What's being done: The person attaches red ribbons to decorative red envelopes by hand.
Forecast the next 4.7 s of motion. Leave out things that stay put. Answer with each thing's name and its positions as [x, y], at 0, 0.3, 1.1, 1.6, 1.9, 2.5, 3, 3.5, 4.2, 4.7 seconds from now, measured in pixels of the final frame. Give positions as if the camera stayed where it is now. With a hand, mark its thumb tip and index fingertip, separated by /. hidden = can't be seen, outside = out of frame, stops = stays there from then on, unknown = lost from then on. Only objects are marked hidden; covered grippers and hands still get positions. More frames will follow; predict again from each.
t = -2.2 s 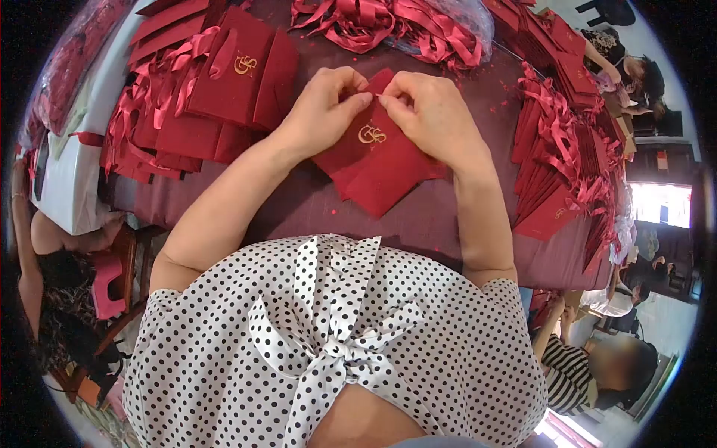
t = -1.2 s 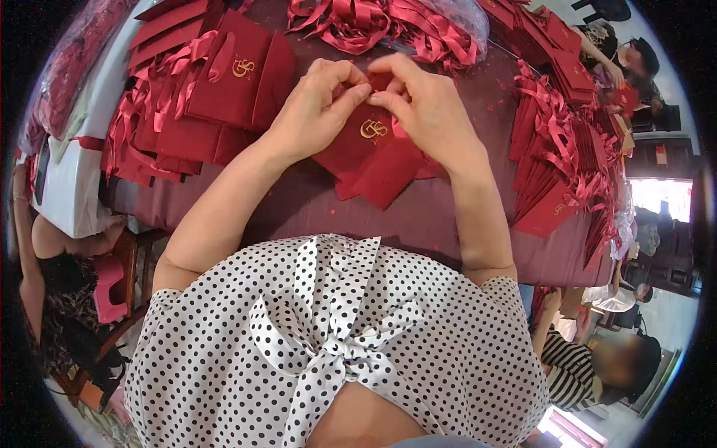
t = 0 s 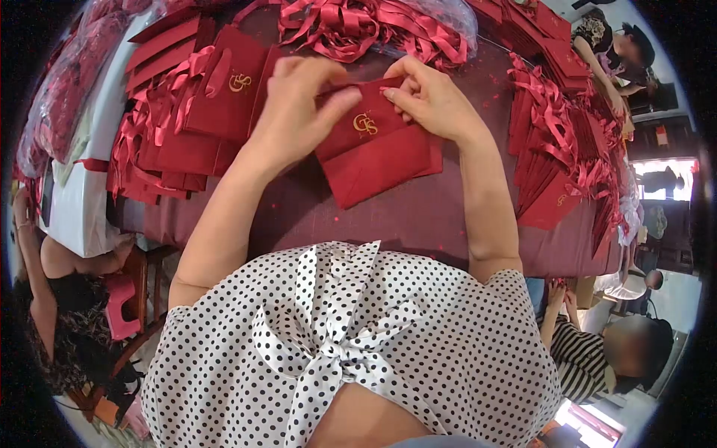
red paper gift bag with gold logo: [373, 143] [375, 158] [388, 160] [390, 159] [380, 155] [372, 133] [365, 126] [369, 139] [384, 158] [415, 133]
red satin ribbon: [406, 112] [415, 106] [382, 106] [412, 129] [368, 92] [364, 83] [365, 74] [362, 80] [379, 122] [350, 76]
left hand: [347, 95]/[338, 74] [347, 116]/[336, 105] [375, 131]/[352, 123] [349, 76]/[366, 95] [348, 79]/[360, 99] [351, 85]/[342, 97] [340, 101]/[341, 102] [344, 139]/[348, 129] [340, 136]/[334, 135] [266, 50]/[284, 62]
right hand: [388, 95]/[389, 82] [425, 113]/[423, 79] [408, 116]/[405, 105] [383, 104]/[377, 97] [372, 109]/[371, 103] [347, 113]/[353, 102] [363, 114]/[375, 98] [356, 133]/[361, 117] [399, 161]/[404, 145] [401, 215]/[425, 135]

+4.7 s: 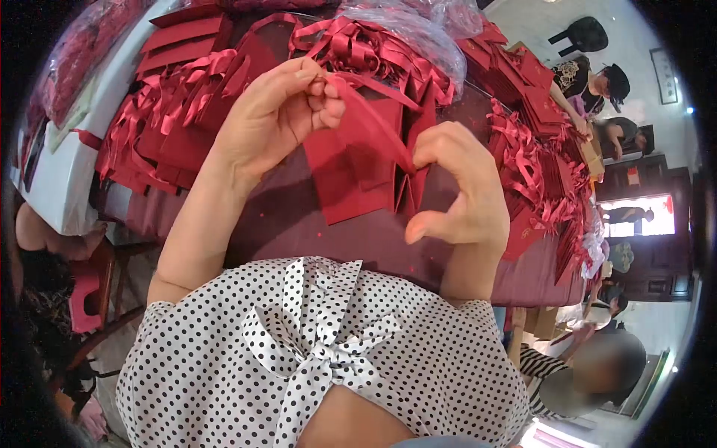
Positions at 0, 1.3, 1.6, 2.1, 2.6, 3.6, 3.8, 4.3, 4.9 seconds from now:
red paper gift bag with gold logo: [412, 162] [358, 237] [353, 220] [346, 218] [348, 223] [350, 198] [350, 193] [345, 183] [350, 205]
red satin ribbon: [367, 106] [382, 193] [373, 166] [364, 153] [346, 157] hidden hidden hidden hidden
red satin ribbon: hidden [399, 87] [413, 84] [502, 85] [440, 184] [398, 154] [400, 150] [396, 229] [419, 235]
left hand: [302, 68]/[314, 83] [381, 208]/[394, 176] [370, 175]/[374, 141] [348, 147]/[352, 128] [373, 191]/[371, 174] [358, 143]/[359, 148] [359, 137]/[356, 141] [349, 124]/[343, 126] [330, 155]/[340, 148]
right hand: [393, 230]/[420, 165] [402, 78]/[407, 74] [426, 63]/[429, 58] [577, 110]/[557, 101] [467, 119]/[463, 111] [377, 156]/[382, 149] [377, 148]/[381, 140] [358, 137]/[365, 127] [351, 169]/[362, 147]

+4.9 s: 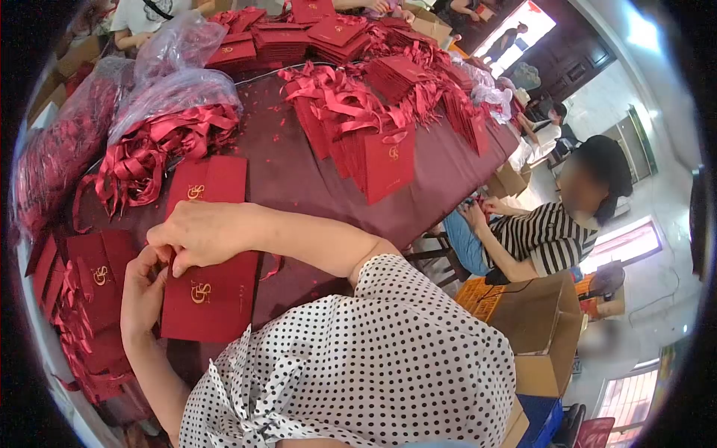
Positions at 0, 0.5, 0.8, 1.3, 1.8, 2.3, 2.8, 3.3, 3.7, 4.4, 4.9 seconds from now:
red paper gift bag with gold logo: [210, 293] [198, 283] [192, 268] [186, 260] [172, 244] [190, 245] [177, 266] [159, 248] [151, 258] [149, 271] [152, 291]
red satin ribbon: hidden [146, 246] [140, 266] hidden hidden hidden hidden hidden hidden hidden [129, 292]
red satin ribbon: [272, 267] [264, 255] [152, 231] [148, 214] [201, 151] [148, 244] [130, 235] [148, 243] [117, 245] [119, 282] [119, 254]
left hand: [171, 269]/[171, 258] [124, 245]/[124, 245] [107, 241]/[101, 228] [152, 261]/[138, 264] [128, 246]/[127, 249] [147, 247]/[143, 236] [146, 251]/[142, 246] [152, 253]/[145, 252] [141, 273]/[142, 268] [107, 267]/[116, 268] [92, 246]/[96, 238]
right hand: [179, 276]/[171, 255] [181, 256]/[174, 235] [181, 231]/[181, 212] [181, 214]/[179, 189] [262, 138]/[263, 117] [161, 227]/[151, 216] [162, 242]/[162, 234] [158, 249]/[152, 233] [159, 274]/[154, 258] [164, 273]/[160, 259] [167, 282]/[163, 267]

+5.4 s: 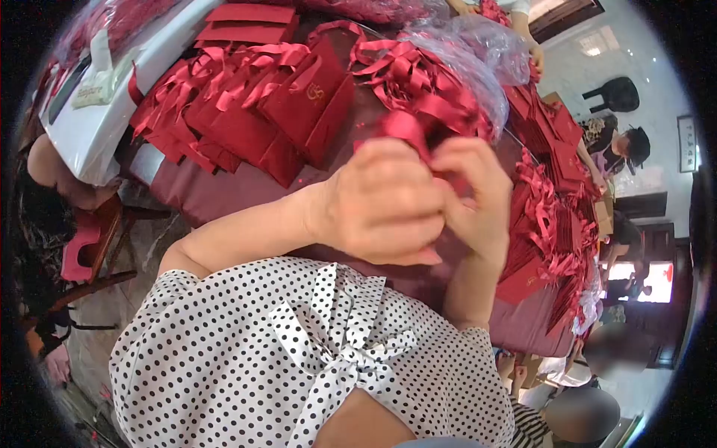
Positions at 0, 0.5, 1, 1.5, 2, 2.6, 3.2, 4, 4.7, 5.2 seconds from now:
red paper gift bag with gold logo: [409, 185] [324, 127] stops
red paper gift bag with gold logo: hidden [427, 174] [428, 198] [428, 205] [452, 186] [448, 186] [408, 219] [403, 221] [404, 216] [408, 206]
red paper gift bag with gold logo: [389, 199] [389, 199] [388, 232] [388, 247] stops
red satin ribbon: [403, 129] [347, 113] [317, 106] stops
red satin ribbon: hidden hidden hidden hidden hidden hidden [441, 130] [459, 144] [457, 146] [456, 131]
left hand: [429, 260]/[433, 230] [358, 119]/[354, 105] [402, 179]/[413, 153] [402, 205]/[408, 179] [415, 163]/[407, 138] [407, 168]/[397, 157] [401, 180]/[399, 174] [403, 186]/[396, 178] [403, 181]/[410, 172] [403, 167]/[405, 158]
right hand: [406, 177]/[419, 158] [420, 137]/[425, 124] [438, 159]/[436, 153] [435, 167]/[447, 151] [488, 148]/[494, 139] [493, 168]/[496, 149] [444, 121]/[453, 114] [447, 178]/[447, 170] [428, 180]/[433, 182] [421, 170]/[428, 162]

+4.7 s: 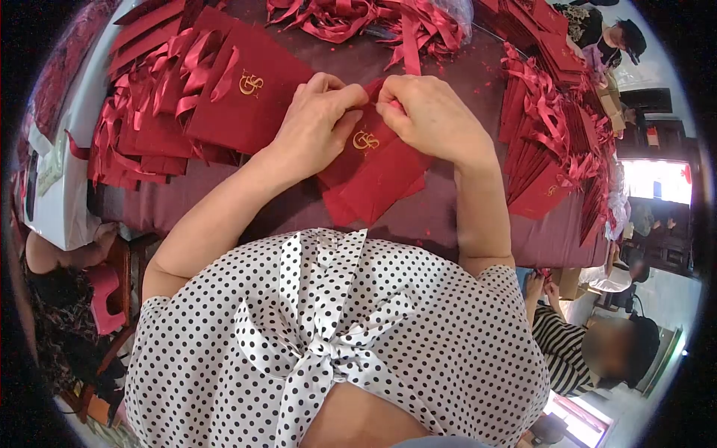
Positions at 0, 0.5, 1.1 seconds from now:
red satin ribbon: [410, 54] [399, 36] [398, 33]
left hand: [357, 114]/[361, 101] [349, 98]/[348, 88] [351, 105]/[360, 88]
right hand: [387, 104]/[395, 104] [372, 94]/[379, 83] [374, 112]/[379, 96]

